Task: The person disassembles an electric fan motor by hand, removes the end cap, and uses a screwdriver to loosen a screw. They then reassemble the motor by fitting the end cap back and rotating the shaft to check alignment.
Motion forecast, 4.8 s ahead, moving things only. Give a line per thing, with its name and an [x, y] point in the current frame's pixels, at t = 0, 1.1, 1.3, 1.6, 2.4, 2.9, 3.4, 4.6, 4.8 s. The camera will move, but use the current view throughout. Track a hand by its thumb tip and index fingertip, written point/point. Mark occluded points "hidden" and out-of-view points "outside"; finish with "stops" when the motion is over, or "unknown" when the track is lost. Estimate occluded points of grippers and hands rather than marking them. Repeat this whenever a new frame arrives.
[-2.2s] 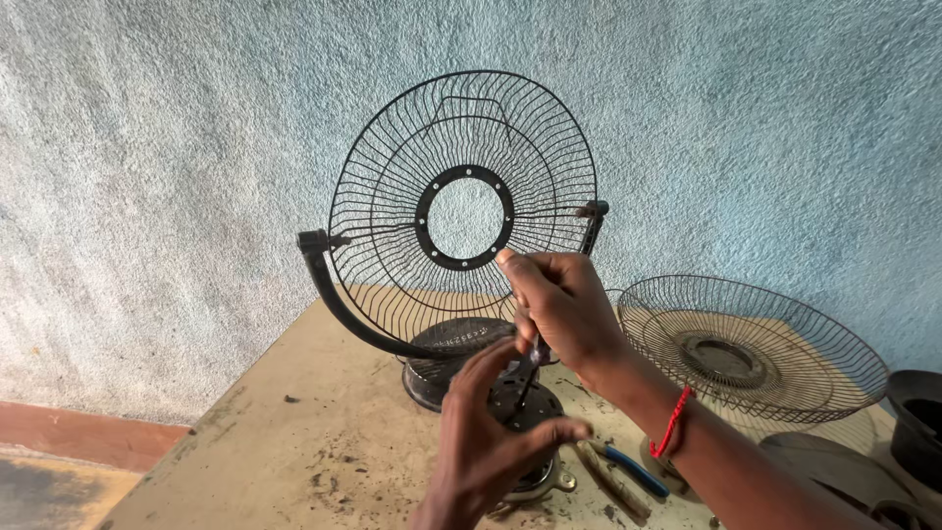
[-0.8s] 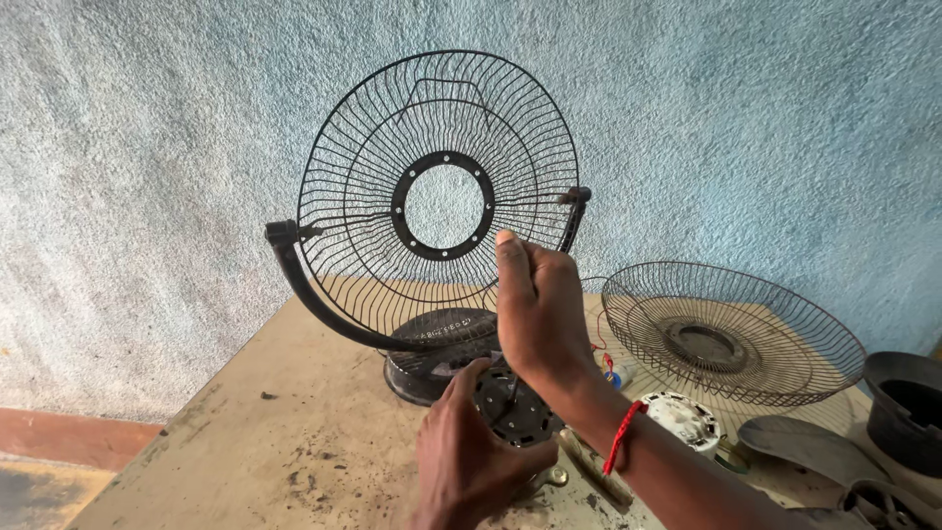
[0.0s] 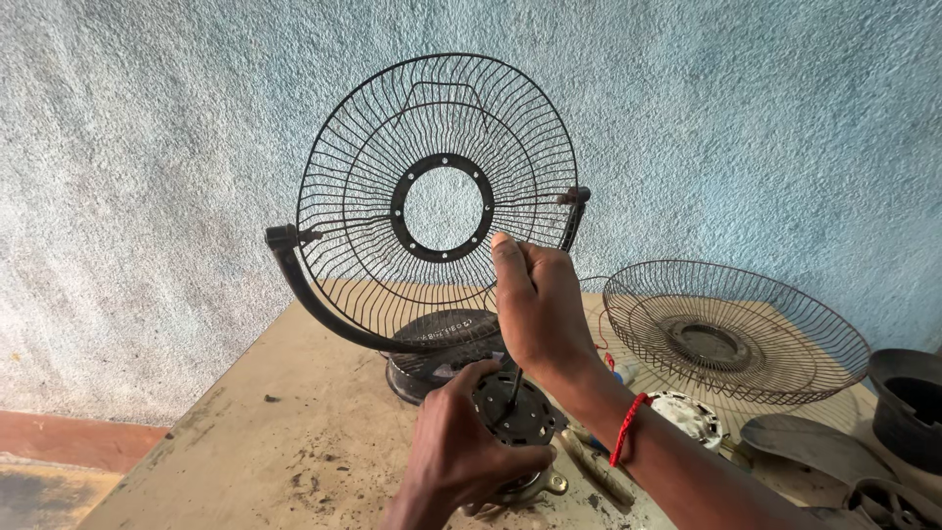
black fan motor with copper windings: [514, 427] [511, 430] [513, 430] [515, 433] [509, 429] [512, 439] [501, 438] [511, 447] [516, 440]
screwdriver with dark handle: [520, 374] [531, 309] [551, 335] [584, 378] [693, 521] stops
left hand: [541, 449]/[494, 364] [544, 458]/[501, 373] [545, 457]/[503, 376] [547, 461]/[504, 379] [549, 455]/[497, 368] [500, 378]/[512, 367] [473, 359]/[458, 387] [488, 370]/[466, 397] [488, 371]/[457, 413]
right hand: [500, 237]/[513, 300] [524, 303]/[546, 332] [556, 389]/[569, 414] [594, 435]/[601, 429] [514, 376]/[486, 364] [525, 376]/[500, 375] [518, 353]/[519, 387] [526, 377]/[518, 403] [533, 373]/[515, 392]

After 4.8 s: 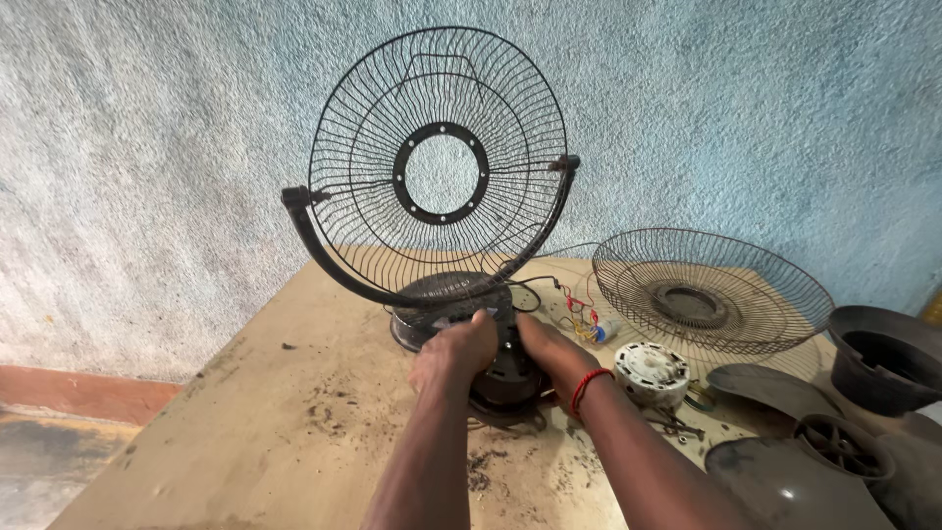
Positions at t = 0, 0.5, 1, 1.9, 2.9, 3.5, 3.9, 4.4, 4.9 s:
black fan motor with copper windings: [506, 377] [501, 378] [496, 385] [493, 375] [492, 375] [486, 383] [490, 390] [492, 394] [498, 393]
left hand: [481, 316]/[455, 356] [476, 314]/[456, 345] [471, 321]/[464, 340] [459, 324]/[468, 356] [448, 353]/[453, 371] [439, 359]/[445, 380] [441, 364]/[449, 382] [443, 364]/[450, 387] [451, 360]/[460, 375]
right hand: [520, 318]/[507, 339] [514, 314]/[502, 340] [509, 324]/[503, 351] [506, 325]/[515, 355] [514, 333]/[511, 341] [484, 436]/[502, 339] [486, 445]/[495, 340] [503, 453]/[482, 349] [501, 451]/[491, 349]

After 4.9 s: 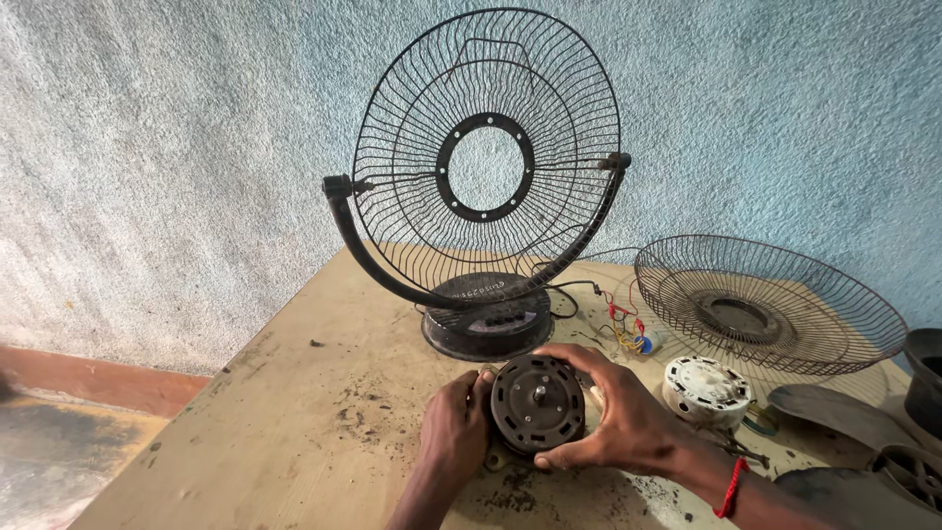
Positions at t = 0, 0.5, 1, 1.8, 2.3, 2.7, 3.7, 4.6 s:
left hand: [485, 368]/[492, 384] [485, 370]/[493, 393] [488, 373]/[497, 392] [477, 354]/[478, 348] [519, 434]/[498, 345] [538, 443]/[495, 352] [530, 390]/[491, 359] [502, 365]/[491, 396]
right hand: [542, 471]/[530, 359] [554, 465]/[526, 361] [560, 441]/[538, 351] [541, 421]/[540, 350] [534, 432]/[542, 331] [549, 431]/[547, 335] [575, 389]/[555, 355] [573, 365]/[559, 387]

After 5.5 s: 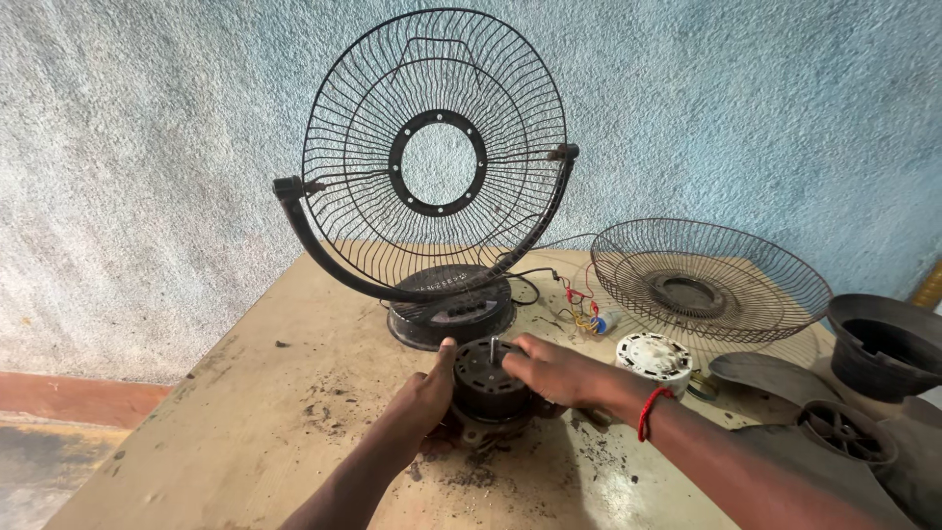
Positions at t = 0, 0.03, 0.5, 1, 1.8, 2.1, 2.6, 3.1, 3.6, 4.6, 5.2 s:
black fan motor with copper windings: [492, 384] [491, 384] [500, 387] [514, 392] [507, 374] [506, 376] [498, 380] [491, 389] [491, 374] [497, 385] [519, 400]
left hand: [447, 336]/[460, 411] [446, 337]/[461, 408] [478, 376]/[476, 422] [503, 389]/[486, 421] [485, 406]/[474, 360] [477, 404]/[474, 355] [464, 413]/[458, 360] [466, 428]/[445, 371] [438, 399]/[451, 374] [467, 363]/[468, 387] [497, 384]/[482, 387]
right hand: [507, 361]/[506, 356] [506, 362]/[507, 355] [526, 369]/[526, 367] [534, 376]/[536, 370] [525, 412]/[543, 364] [521, 411]/[548, 366] [523, 412]/[542, 374] [544, 417]/[540, 388] [546, 406]/[541, 377] [536, 438]/[544, 397] [555, 352]/[538, 369]

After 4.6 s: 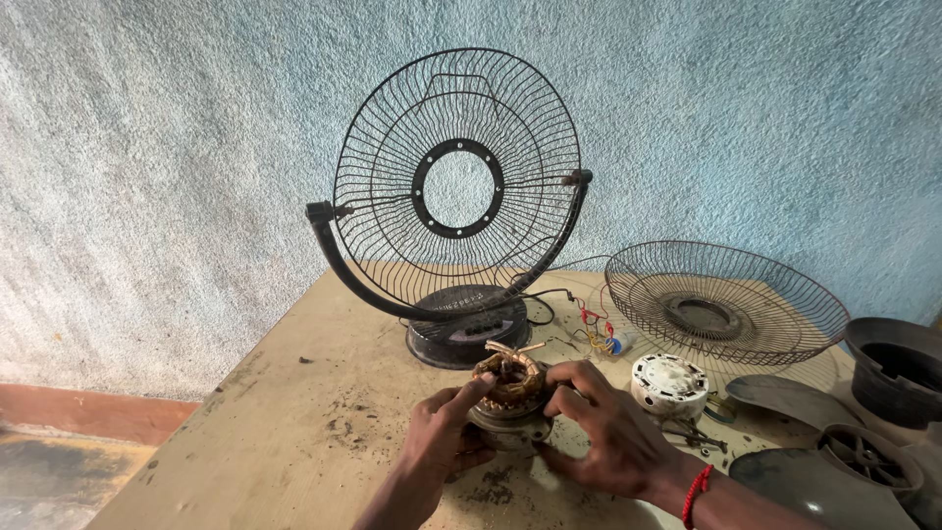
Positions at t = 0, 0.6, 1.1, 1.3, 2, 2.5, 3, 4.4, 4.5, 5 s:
black fan motor with copper windings: [511, 400] [532, 415] [523, 409] [523, 408] [519, 411] [518, 409] [481, 387] [502, 388] [497, 387] [490, 387]
left hand: [483, 378]/[483, 402] [512, 398]/[497, 402] [494, 389]/[494, 403] [485, 387]/[486, 393] [490, 393]/[496, 407] [488, 391]/[492, 403] [433, 376]/[496, 404] [468, 353]/[488, 375] [462, 354]/[487, 366] [443, 355]/[491, 370]
right hand: [549, 452]/[556, 412] [567, 369]/[550, 385] [555, 376]/[545, 374] [554, 376]/[542, 373] [545, 373]/[528, 381] [547, 374]/[536, 374] [545, 394]/[532, 395] [538, 396]/[516, 395] [552, 375]/[515, 387] [527, 413]/[511, 411]

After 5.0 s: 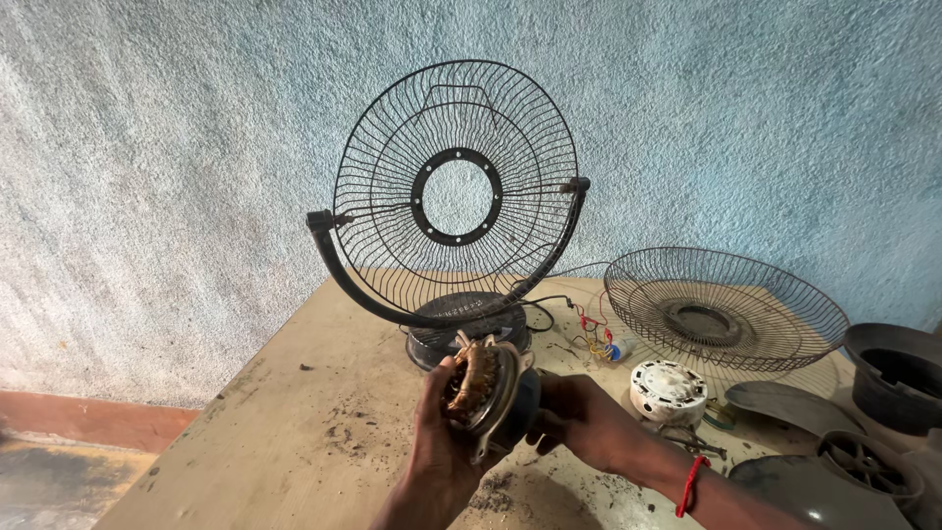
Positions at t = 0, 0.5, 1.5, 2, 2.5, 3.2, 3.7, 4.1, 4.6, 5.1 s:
left hand: [443, 361]/[491, 376] [436, 370]/[492, 389] [481, 370]/[477, 380] [530, 449]/[482, 388] [515, 448]/[467, 385] [517, 454]/[466, 390] [516, 450]/[467, 369] stops
right hand: [527, 419]/[510, 417] [527, 431]/[522, 386] [537, 414]/[529, 420] [542, 428]/[531, 427] [543, 445]/[549, 439] [550, 436]/[541, 432] [548, 436]/[545, 424] [543, 439]/[542, 420] [551, 439]/[556, 434] [560, 436]/[545, 435]

